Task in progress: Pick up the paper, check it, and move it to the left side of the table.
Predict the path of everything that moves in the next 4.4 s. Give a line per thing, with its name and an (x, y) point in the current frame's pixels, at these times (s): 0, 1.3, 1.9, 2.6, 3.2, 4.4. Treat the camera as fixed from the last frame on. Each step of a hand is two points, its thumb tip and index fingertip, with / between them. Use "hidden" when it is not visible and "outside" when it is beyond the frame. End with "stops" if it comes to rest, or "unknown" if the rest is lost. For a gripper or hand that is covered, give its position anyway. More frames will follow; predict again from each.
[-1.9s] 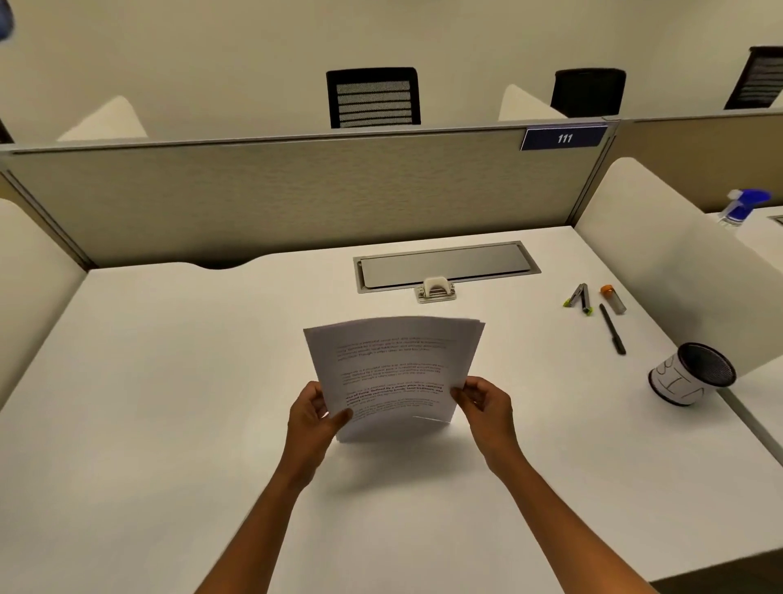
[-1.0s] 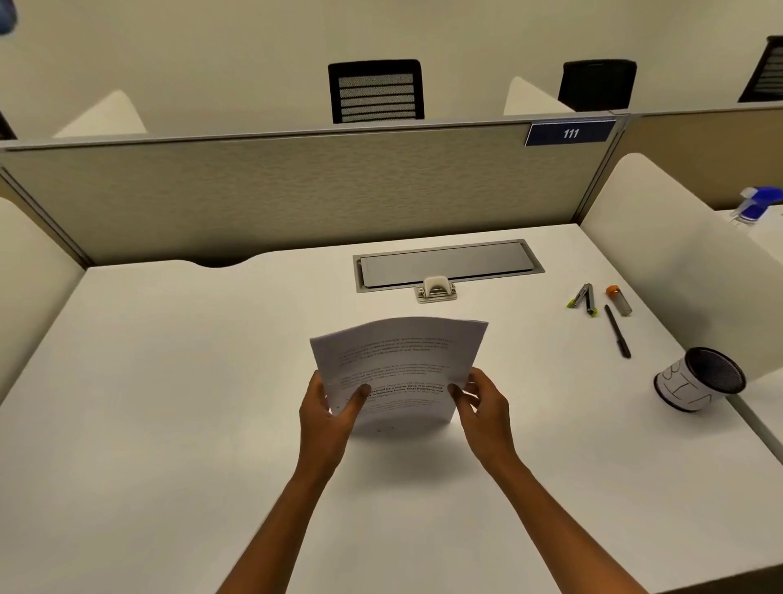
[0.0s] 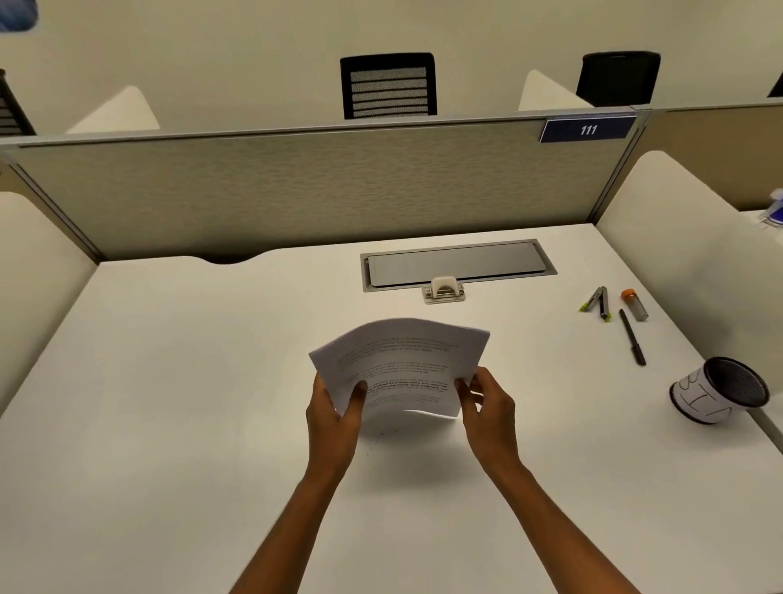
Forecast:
stack of printed white paper: (401, 369) (405, 372) (406, 337) (410, 387) (418, 386) (271, 348)
left hand: (362, 384)/(342, 360) (351, 417)/(360, 404) (349, 389)/(358, 392) (363, 427)/(371, 435) (383, 449)/(381, 440) (211, 407)/(212, 398)
right hand: (460, 383)/(458, 373) (465, 406)/(454, 402) (473, 376)/(468, 379) (480, 422)/(474, 414) (486, 423)/(484, 419) (327, 394)/(330, 387)

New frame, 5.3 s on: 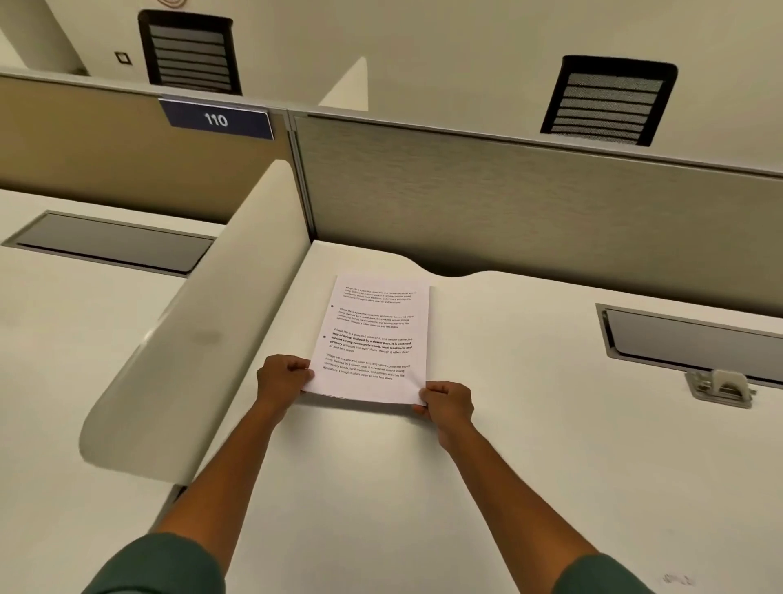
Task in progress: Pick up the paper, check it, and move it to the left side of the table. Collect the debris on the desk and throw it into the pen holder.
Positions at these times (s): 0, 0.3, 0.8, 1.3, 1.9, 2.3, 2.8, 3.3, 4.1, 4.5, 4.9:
stack of printed white paper: (373, 337) (357, 317) (348, 307) (346, 305) stops
left hand: (310, 375)/(312, 366) (290, 356)/(289, 361) (277, 340)/(289, 336) (278, 338)/(281, 332) (351, 356)/(327, 334) (450, 377)/(417, 326) (568, 440)/(529, 373) (667, 528)/(606, 455) outside/(670, 553) outside/(644, 554) outside/(645, 575)
right hand: (422, 395)/(422, 387) (402, 371)/(400, 364) (384, 356)/(380, 356) (385, 360)/(390, 368) (407, 361)/(426, 339) (465, 385)/(497, 338) (598, 443)/(637, 398) (739, 529)/(744, 481) (689, 583)/(672, 528) (726, 588)/(718, 532) outside/(700, 560)

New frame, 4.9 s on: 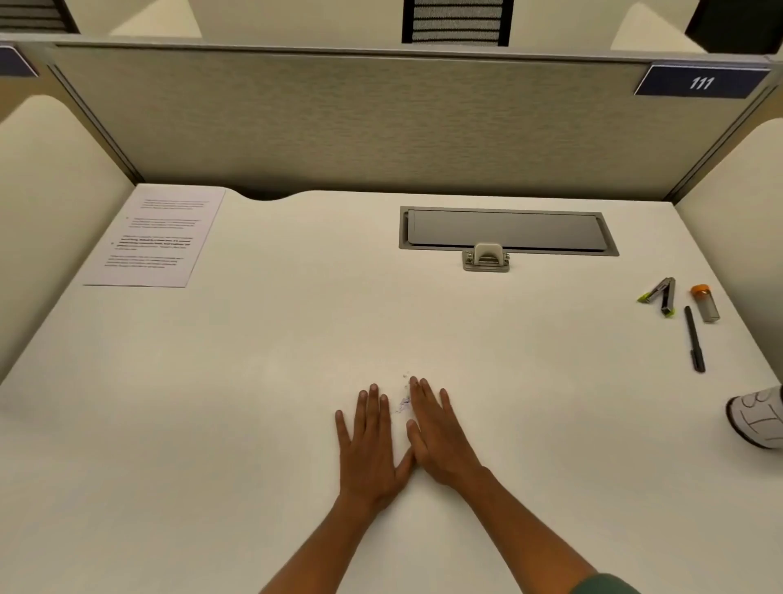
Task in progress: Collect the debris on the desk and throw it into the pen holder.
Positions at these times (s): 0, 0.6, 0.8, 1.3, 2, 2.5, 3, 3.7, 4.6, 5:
bunch of tiny paper scraps: (405, 402) (417, 394) (417, 394) (430, 408) (409, 410) (413, 404) (413, 404) (406, 401) hidden hidden
left hand: (411, 443)/(381, 401) (414, 409)/(382, 367) (420, 402)/(390, 355) (442, 437)/(426, 382) (375, 414)/(353, 373) (371, 415)/(352, 374) (370, 412)/(353, 371) (389, 414)/(373, 374) (389, 413)/(372, 374) (384, 407)/(371, 368)
right hand: (411, 420)/(415, 380) (454, 429)/(467, 388) (441, 440)/(452, 400) (468, 428)/(484, 391) (403, 429)/(424, 391) (397, 420)/(440, 377) (409, 397)/(452, 360) (400, 415)/(399, 410) (436, 440)/(421, 423) (424, 406)/(419, 403)

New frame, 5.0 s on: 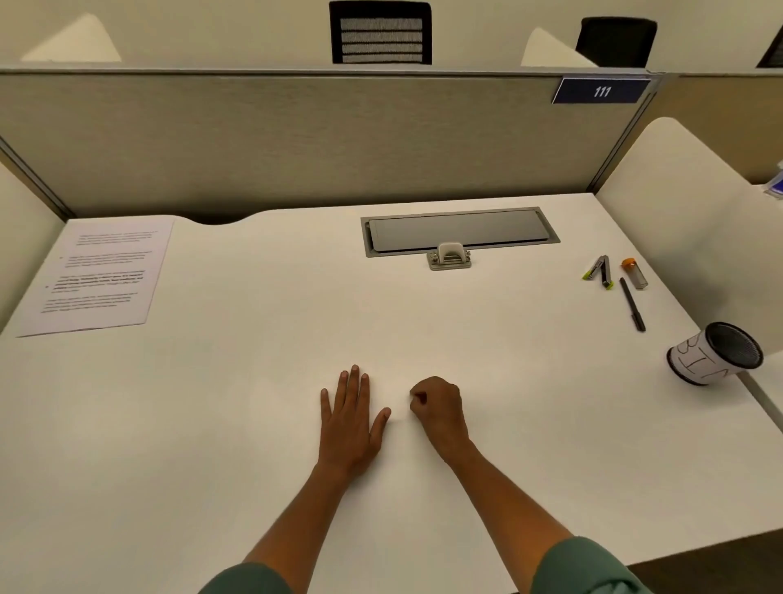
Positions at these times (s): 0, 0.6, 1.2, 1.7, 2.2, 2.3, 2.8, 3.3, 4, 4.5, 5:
bunch of tiny paper scraps: hidden (488, 350) (706, 302) outside (765, 334) (751, 339) hidden hidden hidden hidden hidden
left hand: (383, 409)/(361, 375) (455, 364)/(433, 330) (617, 346)/(596, 305) (671, 351)/(646, 312) (684, 350)/(654, 313) (681, 349)/(652, 313) (673, 346)/(647, 310) (661, 340)/(635, 300) (534, 339)/(503, 299) (423, 357)/(394, 320) (368, 409)/(343, 379)
right hand: (419, 402)/(413, 400) (476, 350)/(474, 345) (680, 306)/(674, 303) (769, 321)/(777, 319) (751, 333)/(744, 328) (750, 336)/(739, 330) (748, 337)/(740, 336) (701, 313)/(734, 280) (559, 312)/(588, 271) (464, 331)/(485, 288) (437, 385)/(429, 375)

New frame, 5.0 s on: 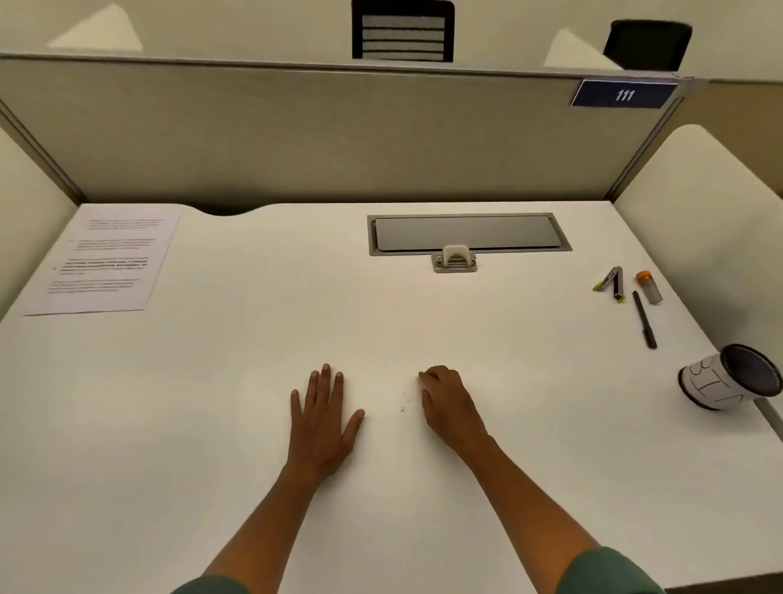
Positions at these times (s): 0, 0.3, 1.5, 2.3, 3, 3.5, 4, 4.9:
left hand: (358, 410)/(336, 377) (356, 416)/(336, 380) (369, 414)/(353, 377) (368, 412)/(352, 375) (378, 389)/(359, 353) (478, 353)/(460, 314) (648, 350)/(630, 306) (682, 354)/(655, 317)
right hand: (431, 390)/(424, 379) (411, 401)/(405, 403) (417, 418)/(416, 405) (431, 437)/(414, 427) (447, 380)/(451, 373) (569, 328)/(562, 323) (768, 327)/(774, 328) (779, 366)/(757, 357)

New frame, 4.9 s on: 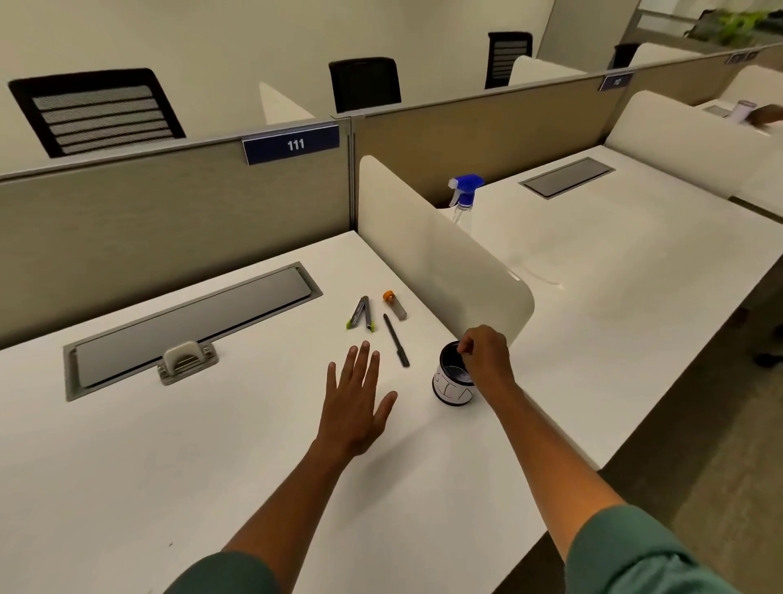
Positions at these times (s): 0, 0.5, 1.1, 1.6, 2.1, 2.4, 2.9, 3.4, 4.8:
left hand: (391, 388)/(372, 354) (371, 393)/(351, 355) (224, 465)/(194, 426) (81, 583)/(51, 544) outside/(83, 584) outside/(102, 585) outside/(119, 578) outside/(135, 585) outside
right hand: (477, 354)/(461, 353) (409, 358)/(428, 319) (256, 438)/(274, 377) (191, 519)/(202, 480) (163, 555)/(167, 548) (173, 549)/(174, 555) (188, 539)/(182, 547) (162, 572)/(160, 580) (174, 555)/(162, 567)

